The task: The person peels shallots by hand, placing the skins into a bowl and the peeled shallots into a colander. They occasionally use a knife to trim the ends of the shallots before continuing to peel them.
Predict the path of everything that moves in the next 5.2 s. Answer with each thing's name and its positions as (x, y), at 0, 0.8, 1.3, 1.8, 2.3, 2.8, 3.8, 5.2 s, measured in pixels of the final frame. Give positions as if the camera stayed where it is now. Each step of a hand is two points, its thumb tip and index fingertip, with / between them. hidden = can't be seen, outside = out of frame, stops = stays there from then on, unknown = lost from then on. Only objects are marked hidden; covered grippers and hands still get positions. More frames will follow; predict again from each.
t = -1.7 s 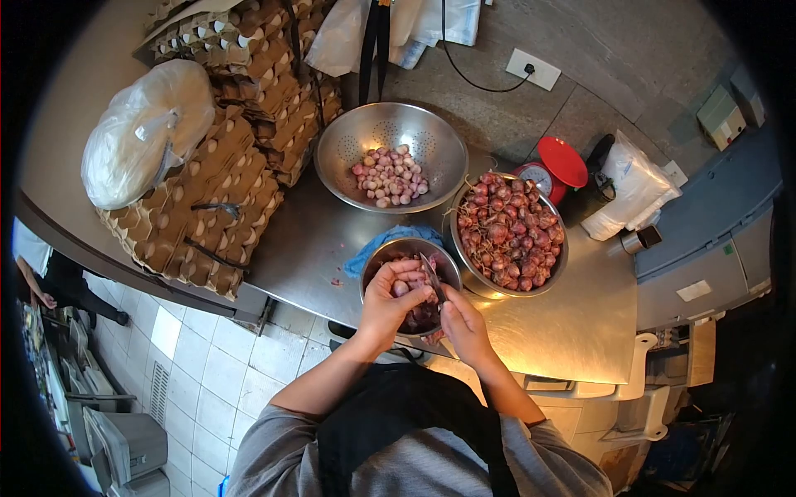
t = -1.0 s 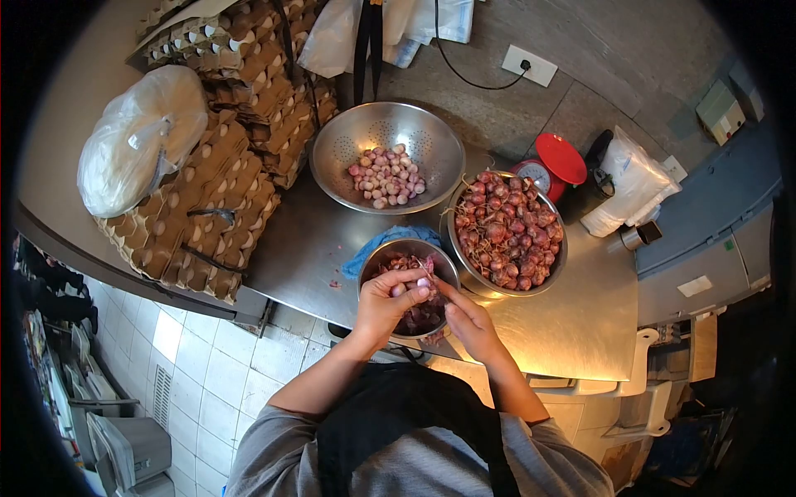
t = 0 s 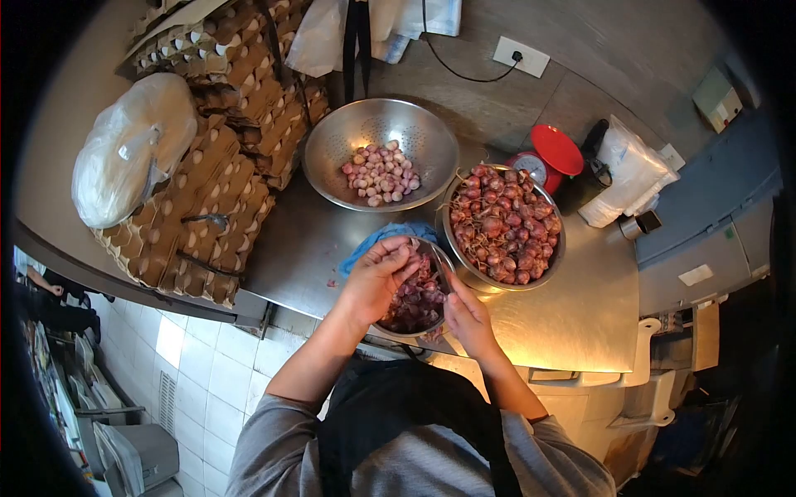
small paring knife: (442, 273) (435, 274) (443, 290) (475, 297) (481, 300) (483, 289) (505, 246) (430, 276)
pale peeled shallot: (395, 278) (391, 262) hidden hidden hidden hidden hidden hidden
red shallot: hidden hidden hidden hidden hidden (472, 246) (434, 274) (429, 286)
left hand: (402, 250)/(407, 240) (387, 242)/(398, 233) (460, 178)/(463, 169) (488, 260)/(502, 242) (511, 266)/(512, 260) (457, 241)/(468, 233) (428, 273)/(433, 260) (426, 295)/(422, 273)
right hand: (450, 297)/(444, 268) (441, 301)/(437, 276) (451, 314)/(440, 297) (483, 320)/(468, 304) (488, 321)/(470, 305) (485, 311)/(476, 288) (502, 267)/(513, 241) (439, 300)/(445, 285)

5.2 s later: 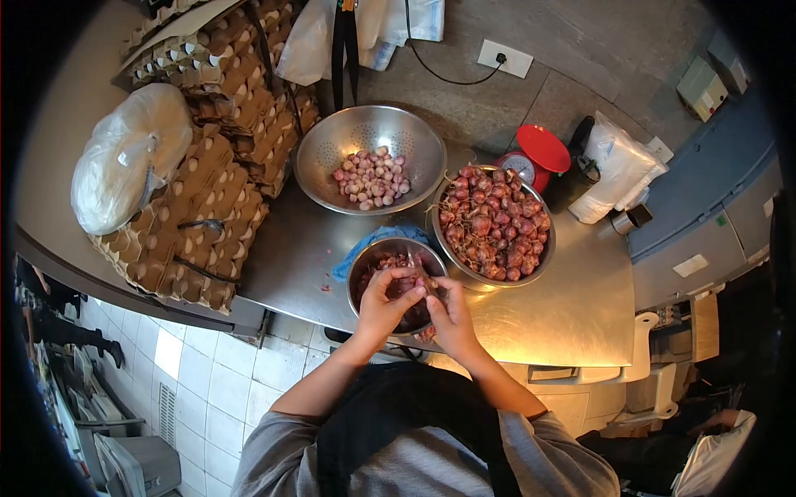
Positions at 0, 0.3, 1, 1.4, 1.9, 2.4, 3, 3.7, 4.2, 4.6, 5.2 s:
small paring knife: (420, 275) (430, 273) (439, 273) (424, 281) (423, 275) (422, 272) (422, 271) (434, 269) (436, 276) (413, 276) (274, 339)
red shallot: (420, 285) (421, 283) (410, 276) (409, 285) (417, 280) (414, 279) (414, 279) (414, 278) (406, 279) (391, 285) (249, 359)
left hand: (418, 293)/(413, 272) (418, 289)/(418, 270) (401, 278)/(405, 268) (411, 286)/(405, 274) (417, 285)/(402, 266) (415, 286)/(400, 266) (419, 286)/(403, 268) (405, 280)/(404, 269) (395, 274)/(403, 265) (399, 286)/(392, 274) (255, 363)/(248, 352)
right hand: (430, 297)/(435, 282) (439, 293)/(434, 282) (445, 290)/(441, 264) (432, 301)/(425, 274) (432, 299)/(429, 271) (432, 297)/(427, 271) (433, 297)/(427, 273) (447, 287)/(433, 273) (436, 291)/(435, 265) (419, 295)/(410, 277) (282, 363)/(276, 335)

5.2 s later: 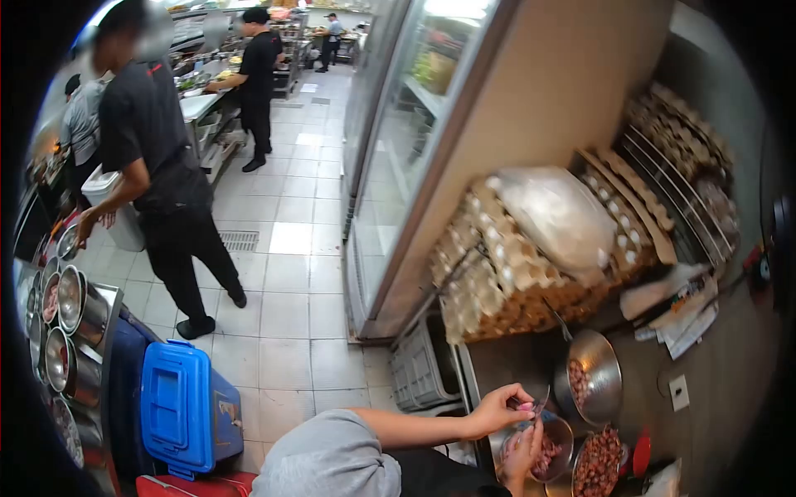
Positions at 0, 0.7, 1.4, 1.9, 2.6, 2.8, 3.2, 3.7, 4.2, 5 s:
small paring knife: (540, 414) (348, 304) (561, 452) (585, 457) (583, 445) (586, 444) (588, 450) (586, 444) (584, 440) (580, 450)
red shallot: (526, 408) (324, 315) (553, 441) (582, 454) (582, 444) (582, 441) (583, 437) (585, 439) (581, 437) (621, 376)
left hand: (531, 414)/(530, 404) (329, 322)/(325, 310) (551, 445)/(559, 436) (582, 456)/(585, 450) (584, 445)/(587, 439) (581, 444)/(586, 436) (584, 438)/(586, 434) (584, 440)/(587, 436) (582, 441)/(586, 437) (623, 385)/(628, 372)
right hand: (532, 427)/(535, 412) (345, 335)/(345, 318) (554, 465)/(552, 452) (579, 470)/(582, 458) (576, 457)/(583, 450) (579, 457)/(585, 450) (582, 458)/(591, 453) (579, 455)/(583, 447) (579, 455)/(588, 446) (574, 461)/(583, 451)

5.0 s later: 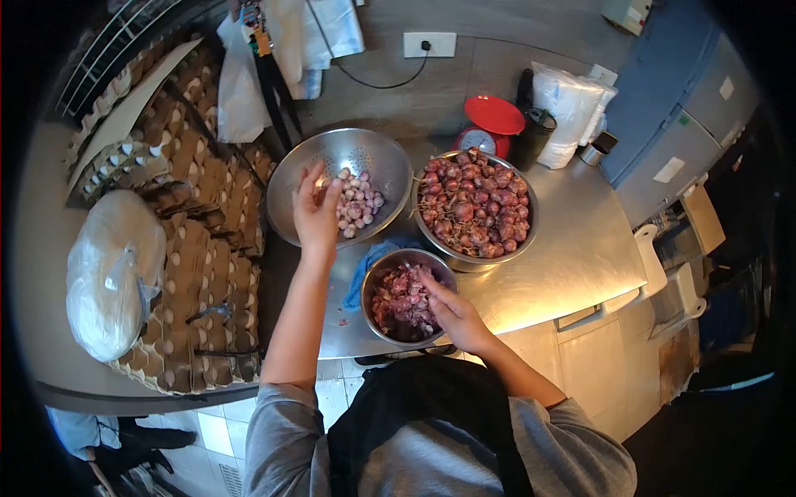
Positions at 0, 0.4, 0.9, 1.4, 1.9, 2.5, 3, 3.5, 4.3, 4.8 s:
small paring knife: (420, 282) (430, 289) (452, 284) (413, 289) (411, 307) (415, 307) (415, 302) (406, 280) (428, 265) (436, 271)
red shallot: hidden hidden (458, 223) (401, 282) (399, 293) (405, 294) (406, 292) (412, 294) (393, 292) (389, 283)
left hand: (337, 184)/(323, 165) (420, 190)/(422, 174) (463, 233)/(464, 219) (403, 284)/(397, 269) (394, 295)/(396, 278) (398, 295)/(400, 281) (401, 296)/(402, 287) (408, 299)/(406, 286) (400, 288)/(406, 278) (379, 281)/(387, 270)
right hand: (433, 300)/(424, 274) (443, 311)/(437, 287) (465, 310)/(453, 291) (428, 312)/(422, 281) (428, 325)/(418, 292) (437, 329)/(427, 298) (434, 324)/(426, 292) (426, 305)/(421, 288) (441, 285)/(435, 283) (448, 289)/(439, 280)

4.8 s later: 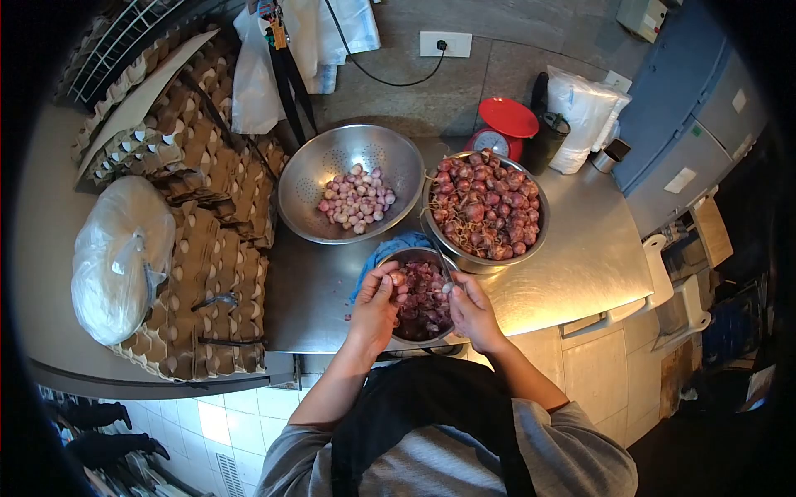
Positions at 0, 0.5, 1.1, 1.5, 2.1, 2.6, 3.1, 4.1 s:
small paring knife: (444, 270) (437, 275) (435, 276) (436, 279) (424, 298) (424, 270) (432, 269) (420, 279)
red shallot: (397, 280) (430, 300) (426, 297) (411, 292) (412, 294) (423, 293) (427, 286) (416, 283)
left hand: (387, 277)/(395, 267) (433, 302)/(433, 294) (426, 298)/(422, 286) (410, 292)/(413, 284) (412, 293)/(408, 289) (420, 293)/(420, 285) (427, 293)/(426, 278) (422, 284)/(415, 267)
right hand: (456, 289)/(447, 280) (451, 297)/(442, 294) (452, 298)/(441, 296) (450, 306)/(441, 280) (437, 320)/(431, 291) (442, 299)/(435, 289) (444, 290)/(439, 282) (436, 302)/(432, 274)

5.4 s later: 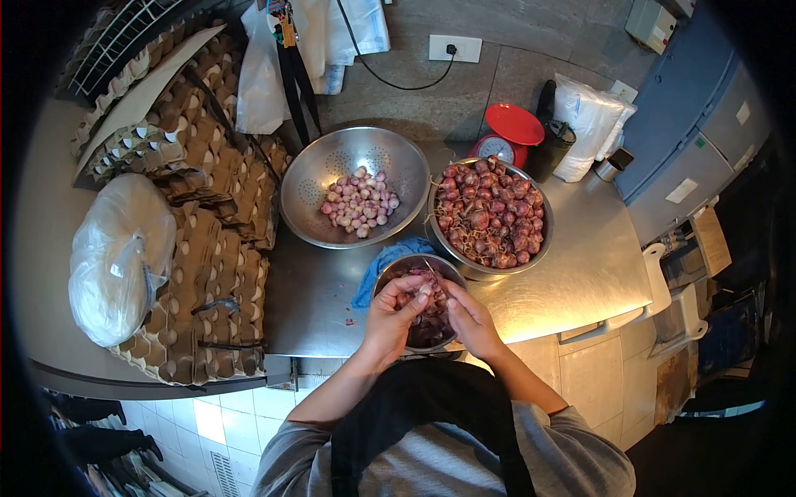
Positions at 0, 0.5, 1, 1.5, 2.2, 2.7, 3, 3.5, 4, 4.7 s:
small paring knife: (435, 276) (431, 286) (442, 293) (442, 294) (453, 288) (446, 291) (448, 296) (441, 295) (428, 313) (437, 288)
red shallot: (425, 290) (422, 291) (426, 295) (429, 296) (432, 298) (337, 191) hidden hidden hidden hidden
small reddish shallot clove: hidden (401, 300) hidden hidden hidden hidden (377, 262) (408, 302) (414, 307) (431, 306)
left hand: (423, 296)/(421, 280) (421, 295)/(417, 276) (423, 298)/(423, 281) (419, 300)/(425, 289) (425, 299)/(429, 286) (352, 203)/(354, 193) (388, 254)/(382, 244) (410, 301)/(417, 284) (412, 307)/(409, 298) (428, 310)/(431, 289)
right hand: (449, 303)/(440, 285) (446, 314)/(440, 289) (457, 314)/(443, 289) (458, 315)/(443, 294) (466, 306)/(452, 288) (455, 309)/(451, 282) (454, 317)/(447, 296) (451, 318)/(442, 295) (444, 339)/(441, 306) (451, 314)/(442, 304)

